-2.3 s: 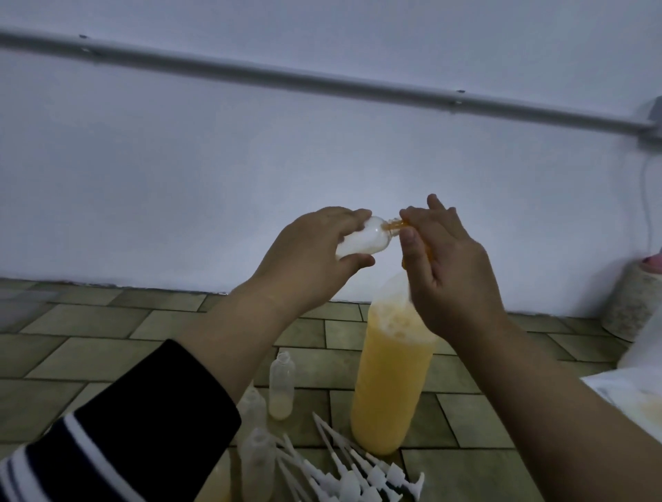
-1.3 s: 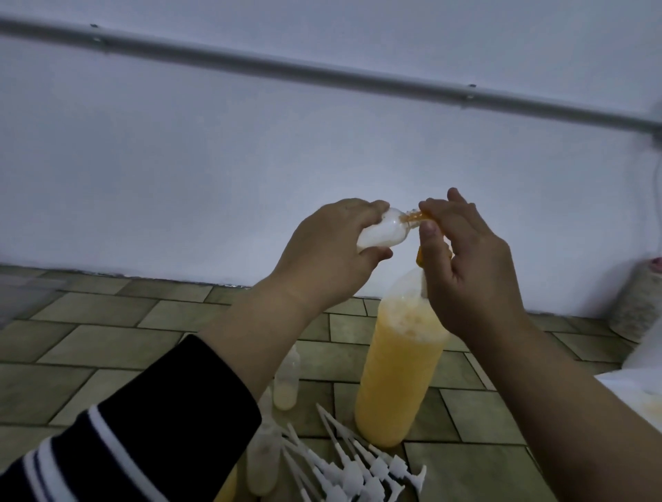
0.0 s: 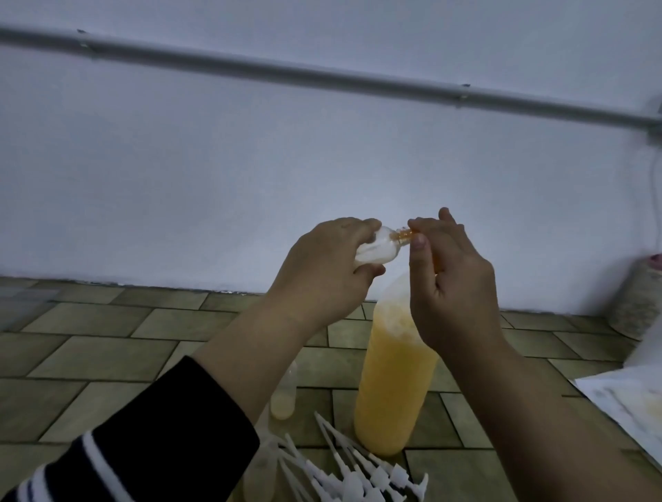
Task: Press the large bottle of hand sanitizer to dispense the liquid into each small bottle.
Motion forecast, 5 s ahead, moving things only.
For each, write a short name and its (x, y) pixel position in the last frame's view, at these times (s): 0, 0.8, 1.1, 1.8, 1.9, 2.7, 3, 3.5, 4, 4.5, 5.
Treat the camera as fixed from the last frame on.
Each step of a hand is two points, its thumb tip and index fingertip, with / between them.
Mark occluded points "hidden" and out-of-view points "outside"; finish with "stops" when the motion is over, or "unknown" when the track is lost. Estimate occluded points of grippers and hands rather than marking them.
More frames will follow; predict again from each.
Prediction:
small clear plastic bottle: (372, 249) (379, 231) (372, 247) (365, 237) (351, 236) (148, 409) (165, 419) stops
small clear plastic bottle: (261, 471) (261, 471) (261, 471) (261, 471) (261, 471) (261, 471) (261, 471) (261, 471) (261, 465) (261, 459) (262, 453)
orange pump head of large sanitizer bottle: (412, 235) (416, 216) (408, 232) (421, 214) (413, 213) (420, 211) stops
left hand: (384, 260)/(384, 221) (388, 244)/(387, 200) (385, 259)/(383, 218) (378, 250)/(378, 210) (367, 250)/(363, 212) (176, 417)/(159, 381) (188, 436)/(175, 396) (119, 424)/(121, 392) (284, 452)/(260, 397) (290, 471)/(262, 409) (281, 480)/(250, 450)
right hand: (422, 233)/(407, 221) (437, 210)/(413, 206) (423, 231)/(404, 222) (440, 210)/(419, 203) (432, 204)/(408, 202) (438, 208)/(417, 198) (438, 205)/(418, 198) (436, 205)/(413, 197) (440, 206)/(415, 200) (439, 207)/(416, 201) (439, 206)/(415, 207)

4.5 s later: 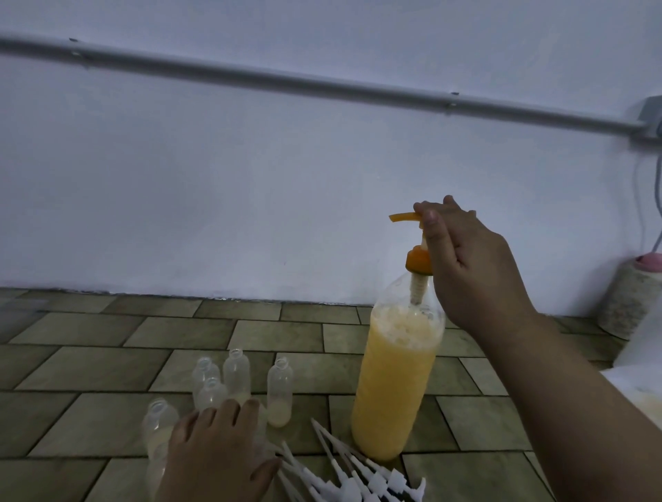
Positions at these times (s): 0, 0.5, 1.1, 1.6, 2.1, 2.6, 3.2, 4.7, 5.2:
small clear plastic bottle: (258, 467) (259, 461) (277, 411) (349, 263) (374, 242) (372, 237) (373, 241) (377, 251) (376, 253)
orange pump head of large sanitizer bottle: (414, 216) (414, 216) (414, 216) (414, 216) (414, 216) (413, 217) (411, 222) (412, 237) (411, 237)
left hand: (288, 480)/(258, 417) (279, 489)/(247, 459) (318, 416)/(294, 383) (372, 258)/(364, 235) (386, 249)/(378, 213) (381, 249)/(378, 221) (382, 251)/(381, 222) (387, 261)/(387, 222) (385, 263)/(385, 226)
right hand: (432, 213)/(409, 207) (431, 212)/(407, 213) (424, 216)/(407, 200) (426, 217)/(406, 204) (425, 221)/(408, 204) (428, 213)/(403, 212) (425, 225)/(409, 212) (431, 235)/(407, 229) (428, 239)/(406, 233)

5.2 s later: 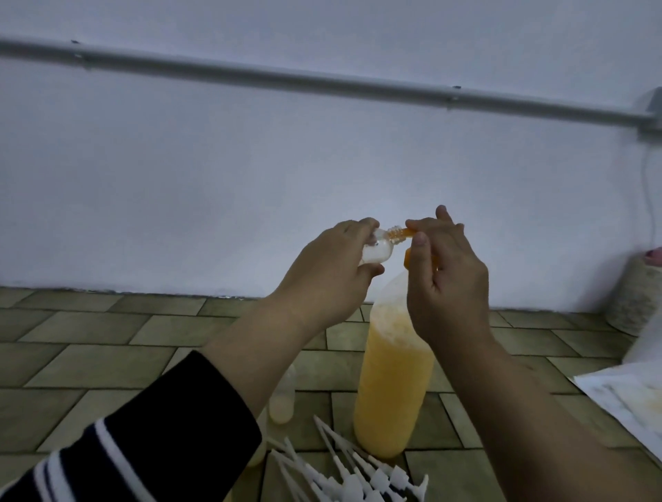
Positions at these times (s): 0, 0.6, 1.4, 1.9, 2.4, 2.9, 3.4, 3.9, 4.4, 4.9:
small clear plastic bottle: (374, 248) (371, 246) (374, 249) (372, 250) (350, 246) (288, 435) (276, 465) (269, 483) stops
small clear plastic bottle: (260, 440) (260, 440) (260, 440) (260, 440) (260, 440) (260, 440) (260, 440) (254, 433) (250, 429) (245, 359)
orange pump head of large sanitizer bottle: (410, 232) (406, 230) (410, 231) (406, 231) (411, 213) stops
left hand: (385, 259)/(384, 221) (383, 257)/(382, 217) (385, 261)/(386, 221) (382, 259)/(383, 225) (366, 257)/(360, 227) (321, 450)/(307, 411) (306, 457)/(301, 403) (289, 396)/(298, 385) (256, 428)/(281, 387) (254, 360)/(261, 322)
right hand: (427, 234)/(405, 229) (426, 230)/(404, 224) (425, 236)/(409, 223) (420, 233)/(404, 224) (426, 214)/(405, 206) (429, 211)/(404, 209) (432, 211)/(405, 207) (432, 210)/(404, 207) (434, 207)/(408, 202) (431, 209)/(404, 209)

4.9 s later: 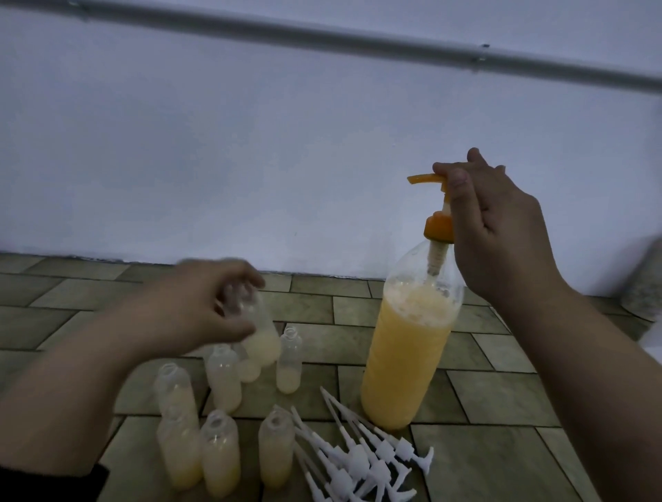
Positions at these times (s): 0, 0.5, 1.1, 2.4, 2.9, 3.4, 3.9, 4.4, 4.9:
small clear plastic bottle: (253, 324) (339, 248) (390, 198) (396, 212) (392, 214) (392, 207) (388, 210) (394, 210) (393, 206)
orange pump head of large sanitizer bottle: (432, 178) (432, 178) (434, 179) (434, 201) (432, 200) (431, 197) (425, 200) (431, 197) (431, 193)
left hand: (262, 330)/(269, 291) (359, 200)/(357, 216) (399, 216)/(393, 170) (399, 230)/(398, 190) (397, 231)/(393, 196) (395, 227)/(397, 194) (393, 229)/(394, 198) (398, 227)/(398, 196) (397, 225)/(396, 194)
right hand: (458, 172)/(425, 175) (460, 170)/(429, 171) (452, 179)/(427, 175) (455, 202)/(430, 198) (459, 198)/(423, 200) (447, 197)/(426, 191) (442, 195)/(421, 192) (455, 193)/(426, 199) (453, 190)/(429, 187)

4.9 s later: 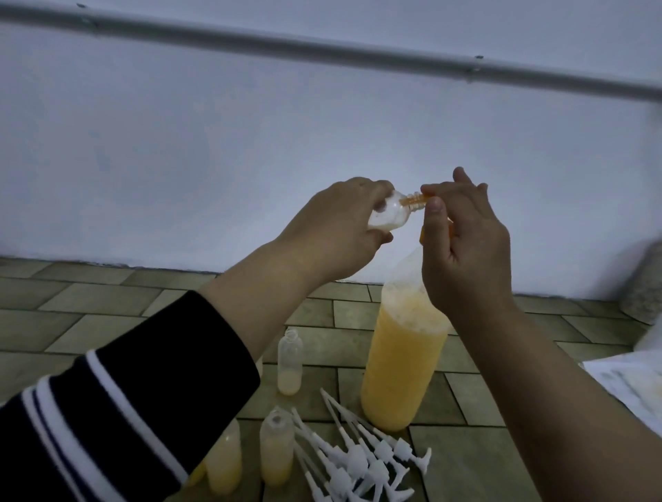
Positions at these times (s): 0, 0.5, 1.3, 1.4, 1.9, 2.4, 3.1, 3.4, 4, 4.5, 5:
small clear plastic bottle: (387, 212) (385, 209) (388, 217) (384, 213) (282, 292) (257, 377) (260, 402) stops
small clear plastic bottle: hidden hidden (224, 396) (224, 396) (224, 396) (224, 396) (224, 396) (224, 396) (224, 396) (222, 386) (294, 208)
orange pump head of large sanitizer bottle: (424, 200) (422, 195) (423, 205) (425, 198) (428, 186) stops
left hand: (392, 230)/(391, 200) (390, 227)/(392, 199) (393, 235)/(394, 206) (392, 230)/(391, 195) (314, 295)/(302, 265) (277, 384)/(281, 340) (254, 394)/(280, 355) (227, 330)/(226, 308) (238, 372)/(240, 332) (239, 369)/(243, 337) (295, 169)/(296, 178)
right hand: (444, 197)/(422, 194) (443, 196)/(423, 189) (442, 209)/(422, 199) (434, 205)/(423, 189) (448, 179)/(423, 181) (452, 182)/(425, 181) (453, 181)/(425, 181) (453, 181)/(426, 180) (452, 181)/(426, 180) stops

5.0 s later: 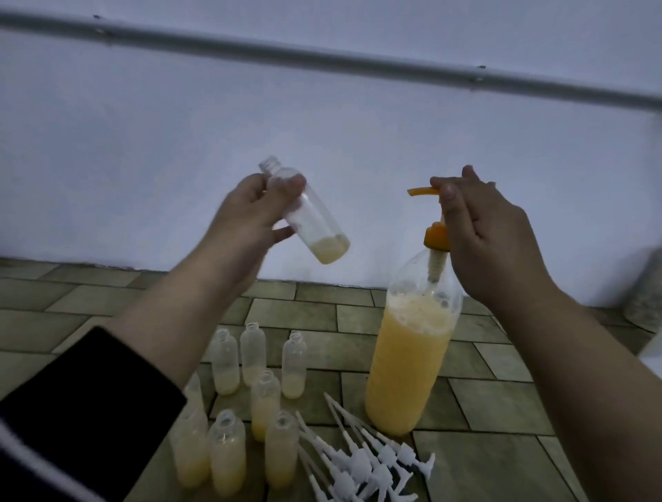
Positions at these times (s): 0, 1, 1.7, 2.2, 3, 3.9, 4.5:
small clear plastic bottle: (307, 212) (390, 206) (395, 219) (395, 217) (400, 217) (404, 215) (396, 226)
orange pump head of large sanitizer bottle: (431, 190) (434, 194) (426, 211) (431, 208) (432, 206) (438, 204) (428, 214)
left hand: (303, 175)/(304, 183) (406, 220)/(401, 184) (405, 233)/(403, 194) (406, 231)/(406, 199) (408, 230)/(409, 195) (412, 225)/(415, 194) (406, 236)/(408, 208)
right hand: (454, 187)/(428, 190) (455, 194)/(430, 188) (445, 208)/(419, 209) (450, 203)/(423, 207) (456, 205)/(427, 203) (456, 210)/(437, 196) (444, 220)/(427, 204)

